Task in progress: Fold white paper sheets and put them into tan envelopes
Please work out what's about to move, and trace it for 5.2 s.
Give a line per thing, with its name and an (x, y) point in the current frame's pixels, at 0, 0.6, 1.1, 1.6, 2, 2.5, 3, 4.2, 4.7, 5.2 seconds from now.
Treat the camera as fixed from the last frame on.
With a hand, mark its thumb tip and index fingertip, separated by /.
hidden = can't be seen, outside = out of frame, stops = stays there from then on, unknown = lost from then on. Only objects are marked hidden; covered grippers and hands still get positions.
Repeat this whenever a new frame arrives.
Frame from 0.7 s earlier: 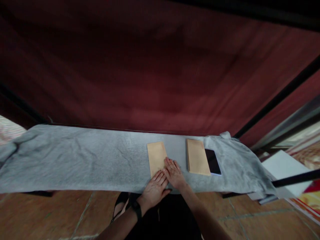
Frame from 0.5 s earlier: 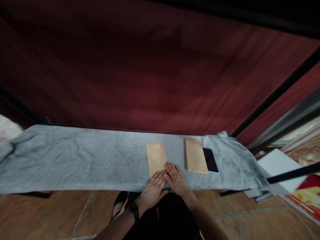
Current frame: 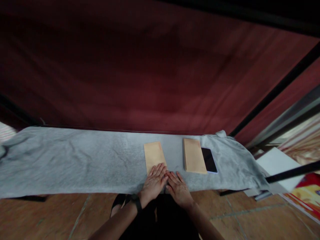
tan envelope: (155, 161) (156, 160) (155, 159) (155, 160) (156, 159) (156, 159) (156, 159) (156, 159) (169, 154) (161, 161)
left hand: (166, 178)/(167, 167) (166, 155)/(163, 147) (164, 169)/(166, 159) (165, 184)/(166, 171) (159, 192)/(161, 177) (162, 179)/(159, 166) (165, 163)/(162, 153) (152, 172)/(150, 169) (156, 168)/(153, 164) (159, 178)/(153, 164)
right hand: (168, 187)/(165, 176) (168, 186)/(164, 176) (167, 186)/(164, 176) (167, 187)/(164, 176) (168, 185)/(165, 175) (168, 184)/(165, 175) (169, 184)/(166, 174) (162, 181)/(163, 171) (170, 169)/(168, 172) (169, 179)/(165, 183)

